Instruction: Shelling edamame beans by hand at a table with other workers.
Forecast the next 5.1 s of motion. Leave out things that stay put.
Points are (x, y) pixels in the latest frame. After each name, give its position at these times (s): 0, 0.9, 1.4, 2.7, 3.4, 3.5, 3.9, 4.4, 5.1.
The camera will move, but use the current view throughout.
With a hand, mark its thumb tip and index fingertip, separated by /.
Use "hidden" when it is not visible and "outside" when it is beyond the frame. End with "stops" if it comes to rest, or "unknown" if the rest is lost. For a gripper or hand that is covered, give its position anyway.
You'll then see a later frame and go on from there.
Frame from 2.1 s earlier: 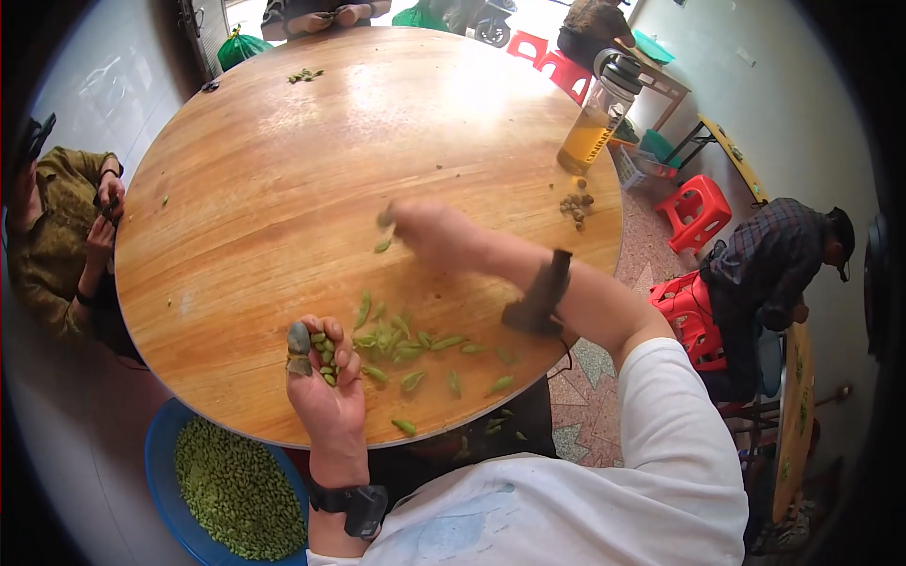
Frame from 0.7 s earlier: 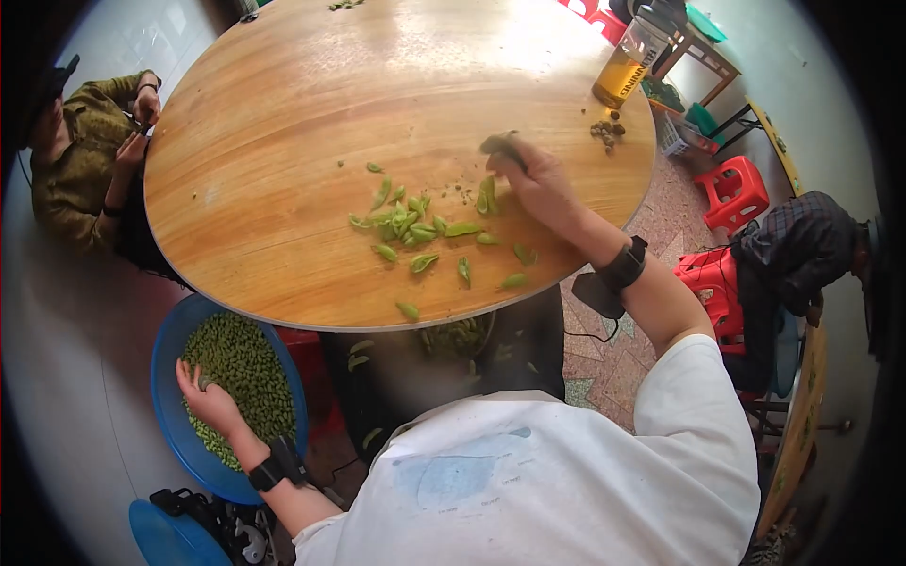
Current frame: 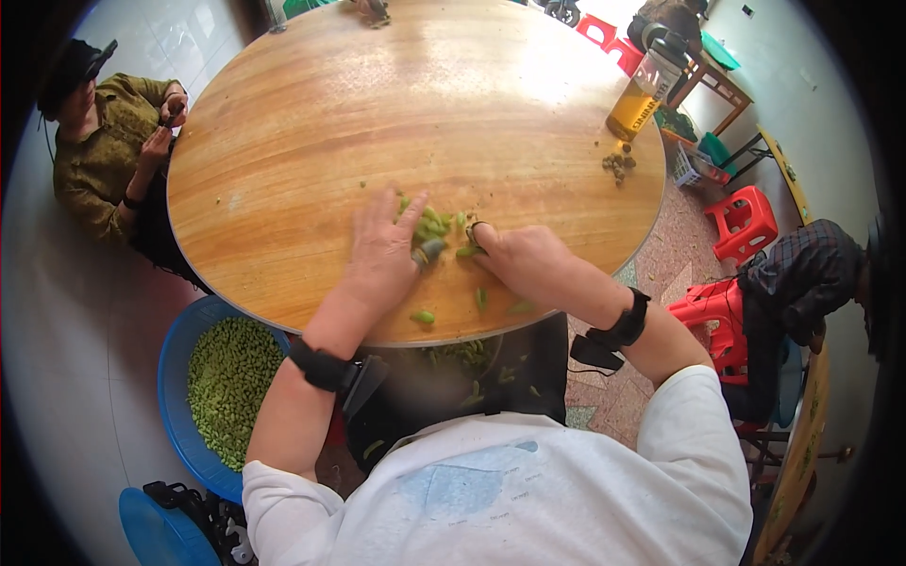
pile of empty edamame pods: (432, 231) (424, 236) (433, 245) (453, 228) (449, 230) (449, 230) (449, 230) (495, 270) (561, 300)
left hand: (430, 245)/(424, 201) (388, 245)/(377, 193) (370, 238)/(377, 217) (410, 231)/(415, 179) (438, 219)/(434, 169) (385, 189)/(369, 156) (434, 173)/(421, 140) (459, 257)/(477, 222) (545, 323)/(553, 262)
right hand: (479, 257)/(493, 239) (478, 222)/(479, 199) (435, 192)/(443, 186) (462, 180)/(465, 176) (454, 186)/(449, 183) (462, 165)/(455, 161) (482, 140)/(474, 144) (500, 136)/(492, 139) (478, 149)/(479, 158)

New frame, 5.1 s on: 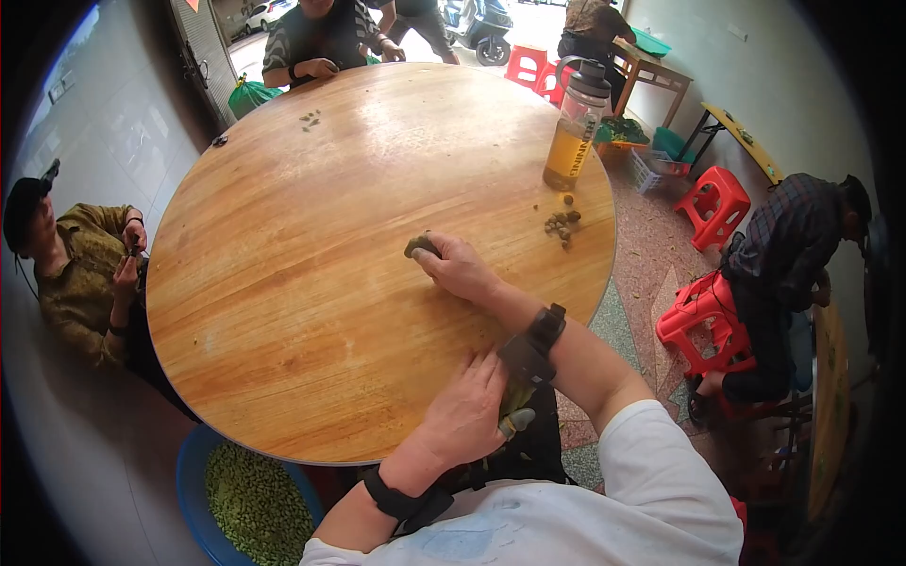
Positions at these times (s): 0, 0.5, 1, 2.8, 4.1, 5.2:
left hand: (512, 410)/(507, 351) (562, 453)/(580, 427) (399, 415)/(407, 393) (421, 493)/(429, 470) (387, 337)/(395, 318) (367, 319)/(373, 303)
right hand: (415, 252)/(419, 258) (422, 253)/(419, 254) (430, 257)/(425, 260) (440, 261)/(433, 259) (393, 297)/(404, 294) (392, 311)/(405, 308)

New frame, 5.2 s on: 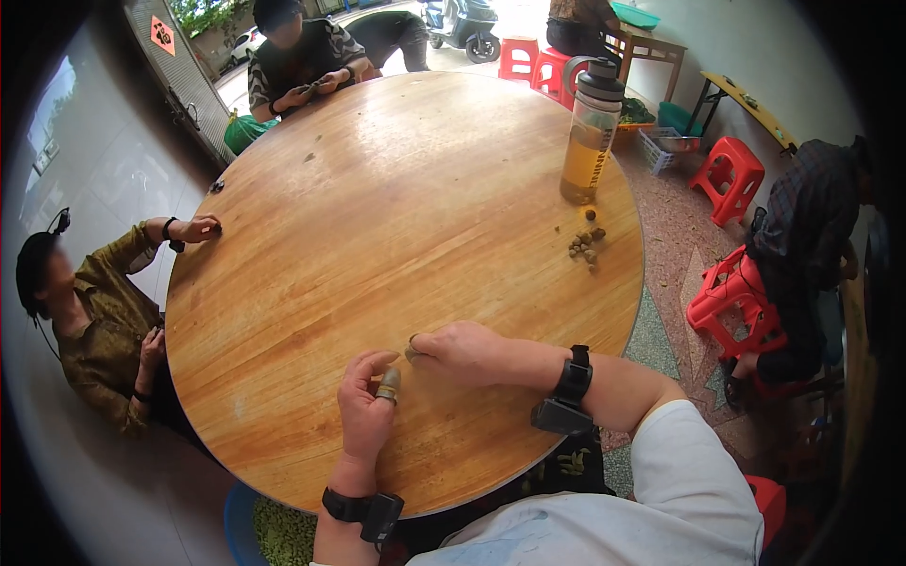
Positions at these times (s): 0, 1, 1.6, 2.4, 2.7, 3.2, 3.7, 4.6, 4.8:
left hand: (393, 375)/(397, 358) (393, 385)/(401, 361) (400, 379)/(407, 364) (458, 498)/(465, 486) (480, 485)/(487, 470) (477, 442)/(481, 424) (470, 451)/(470, 430) (410, 525)/(407, 499) (373, 462)/(367, 440)
right hand: (418, 363)/(431, 355) (414, 362)/(424, 354) (527, 246)/(536, 245) (413, 362)/(422, 355) (399, 361)/(405, 357) (399, 362)/(405, 362) (402, 361)/(406, 361) (401, 355)/(410, 362) (405, 355)/(414, 360)

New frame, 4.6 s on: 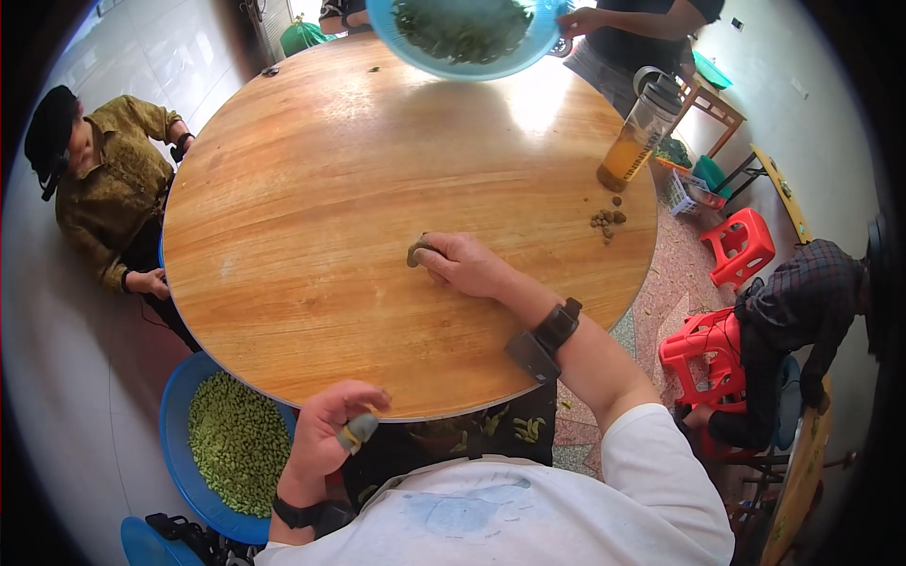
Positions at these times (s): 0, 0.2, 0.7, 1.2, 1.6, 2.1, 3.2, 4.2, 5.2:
green edamame pod: hidden hidden hidden hidden hidden (403, 256) (402, 259) (435, 313) (435, 313)
green edamame pod: hidden hidden hidden hidden hidden hidden hidden (439, 236) (410, 257)
left hand: (375, 424)/(381, 396) (361, 344)/(361, 321) (353, 259)/(353, 236) (409, 261)/(407, 237) (428, 275)/(442, 233) (394, 252)/(400, 235) (403, 261)/(416, 244) (425, 255)/(425, 248) (396, 254)/(400, 240)
right hand: (419, 254)/(422, 266) (422, 255)/(426, 266) (464, 212)/(464, 214) (456, 162)/(466, 156) (434, 245)/(446, 253) (424, 251)/(420, 272) (424, 255)/(428, 264) (456, 230)/(453, 236) (419, 261)/(419, 275)

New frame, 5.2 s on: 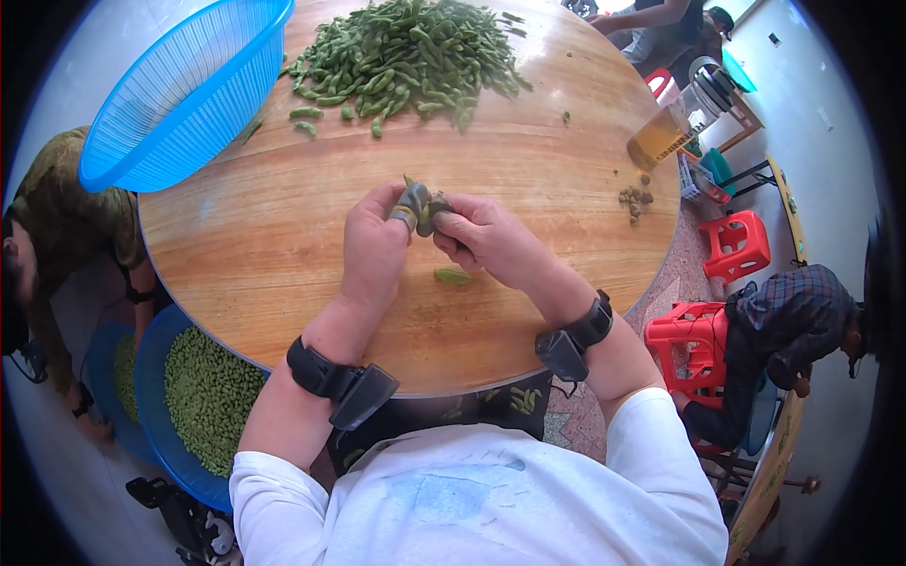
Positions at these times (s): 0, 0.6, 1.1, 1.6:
green edamame pod: (423, 208) (415, 214) (397, 209) (428, 205)
left hand: (407, 203)/(413, 187) (410, 217)/(415, 209) (398, 207)/(407, 193) (421, 212)/(434, 200)
right hand: (435, 213)/(432, 230) (430, 221)/(428, 221) (426, 219)/(423, 208) (439, 213)/(445, 224)

